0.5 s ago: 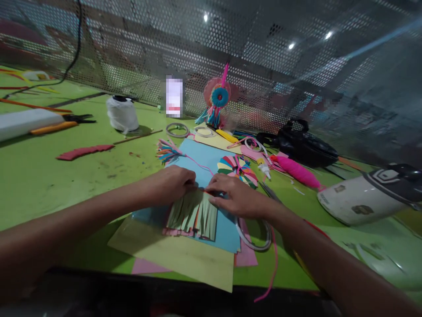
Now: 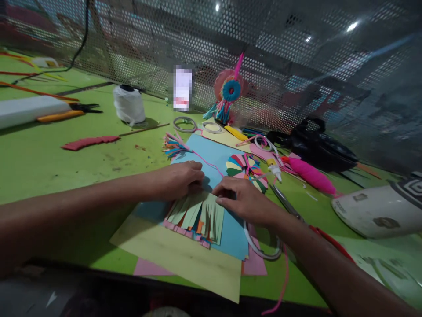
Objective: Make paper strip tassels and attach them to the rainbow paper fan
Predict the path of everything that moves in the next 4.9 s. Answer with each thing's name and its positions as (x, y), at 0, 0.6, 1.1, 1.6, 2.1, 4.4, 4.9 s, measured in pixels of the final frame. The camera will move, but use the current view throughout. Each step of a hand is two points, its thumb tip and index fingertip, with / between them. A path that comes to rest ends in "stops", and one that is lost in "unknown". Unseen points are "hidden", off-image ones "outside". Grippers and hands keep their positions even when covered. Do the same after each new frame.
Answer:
stack of fringed paper strips: (196, 217) (194, 217) (195, 216) (195, 214) (195, 211) (199, 209) (200, 206)
pack of blue and yellow paper sheets: (193, 219) (193, 219) (193, 219) (193, 219) (195, 220) (197, 212) (202, 217)
left hand: (199, 185)/(195, 190) (198, 184)/(197, 188) (189, 183)/(175, 188) (175, 198)/(168, 181) (163, 270)/(171, 222) unknown
right hand: (219, 199)/(214, 198) (217, 202)/(201, 200) (218, 203)/(204, 203) (217, 204)/(207, 202) (218, 206)/(201, 194) (221, 204)/(202, 179) (220, 203)/(203, 178)

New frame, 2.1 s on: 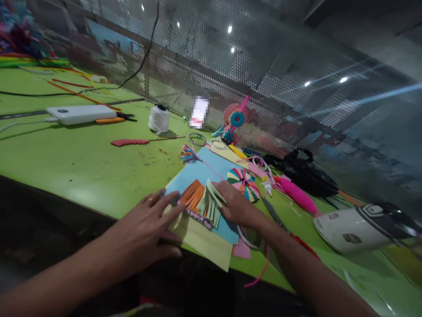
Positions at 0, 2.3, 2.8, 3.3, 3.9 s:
stack of fringed paper strips: (202, 203) (205, 201) (206, 199) (204, 199) (181, 198)
pack of blue and yellow paper sheets: (201, 209) (203, 207) (208, 208) (207, 205) (188, 212)
right hand: (219, 201)/(207, 190) (222, 201)/(210, 179) (221, 200)/(211, 179) (221, 199)/(211, 178) (199, 208)/(189, 189)

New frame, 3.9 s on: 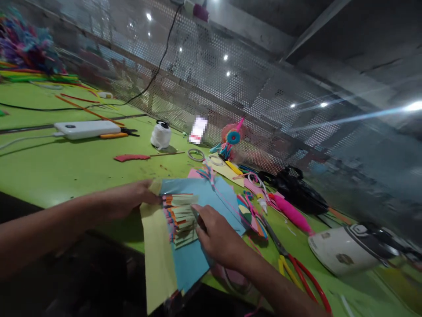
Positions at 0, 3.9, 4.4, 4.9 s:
stack of fringed paper strips: (181, 217) hidden (180, 197) (180, 197)
pack of blue and yellow paper sheets: (188, 232) (185, 211) stops
rainbow paper fan: (252, 216) (253, 222) (225, 163) (214, 170)
right hand: (199, 229)/(189, 209) (258, 216)/(259, 208) (231, 163)/(237, 164) (220, 169)/(227, 173)

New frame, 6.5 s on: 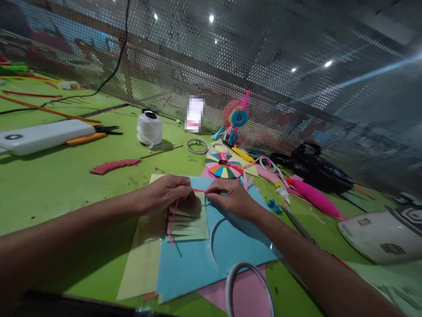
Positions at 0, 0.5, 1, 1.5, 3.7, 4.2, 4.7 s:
pink string: (191, 191) (191, 190) (191, 191) (191, 191) (203, 195) stops
left hand: (192, 190)/(193, 201) (191, 191)/(190, 200) (190, 190)/(189, 201) (188, 191)/(188, 201) (166, 220)/(169, 222) (167, 223)/(166, 224) unknown
right hand: (207, 194)/(204, 194) (206, 191)/(203, 191) (209, 190)/(205, 191) (204, 210)/(197, 207) (237, 160)/(239, 160) (262, 136)/(257, 136) (252, 138)/(255, 140)

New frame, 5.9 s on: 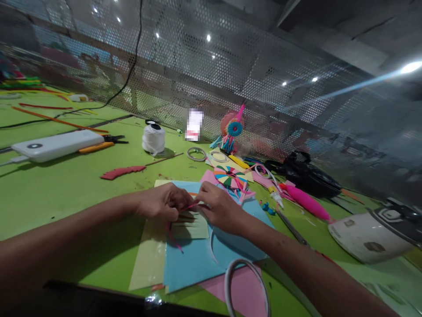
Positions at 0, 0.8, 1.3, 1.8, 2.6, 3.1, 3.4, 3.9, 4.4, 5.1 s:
pink string: (191, 206) (196, 198) (194, 199) (194, 195) (195, 197) (185, 194) (177, 192) (151, 191) (150, 191) (144, 191)
right hand: (197, 206)/(194, 208) (206, 202)/(204, 200) (205, 200)/(205, 203) (207, 193)/(205, 196) (207, 200)/(206, 204) (206, 200)/(207, 204) (206, 199)/(206, 205) (207, 199)/(205, 203) (206, 199)/(205, 198) (208, 199)/(203, 199)

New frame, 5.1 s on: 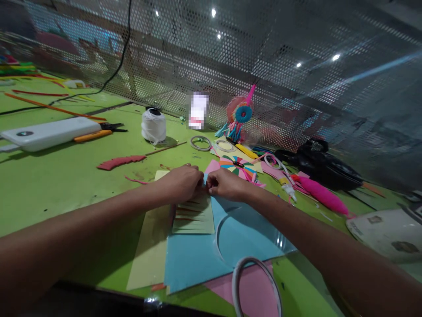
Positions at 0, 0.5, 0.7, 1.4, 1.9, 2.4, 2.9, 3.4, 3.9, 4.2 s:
pink string: (144, 182) (142, 183) (142, 183) (144, 183) (140, 185) (138, 185) (134, 183) (136, 184) (134, 185) (131, 184)
left hand: (196, 185)/(197, 188) (199, 188)/(199, 190) (199, 188)/(197, 191) (198, 191)/(202, 193) (202, 193)/(202, 197) (200, 190)/(202, 192) (196, 189)/(199, 191) (201, 190)/(198, 194) (203, 193)/(196, 201) (200, 192)/(199, 194)
right hand: (213, 191)/(208, 192) (214, 191)/(210, 191) (214, 192)/(209, 193) (215, 194)/(210, 198) (214, 198)/(209, 201) (210, 193)/(208, 192) (211, 191)/(208, 191) (210, 193)/(209, 197) (207, 199)/(208, 201) (211, 199)/(211, 203)

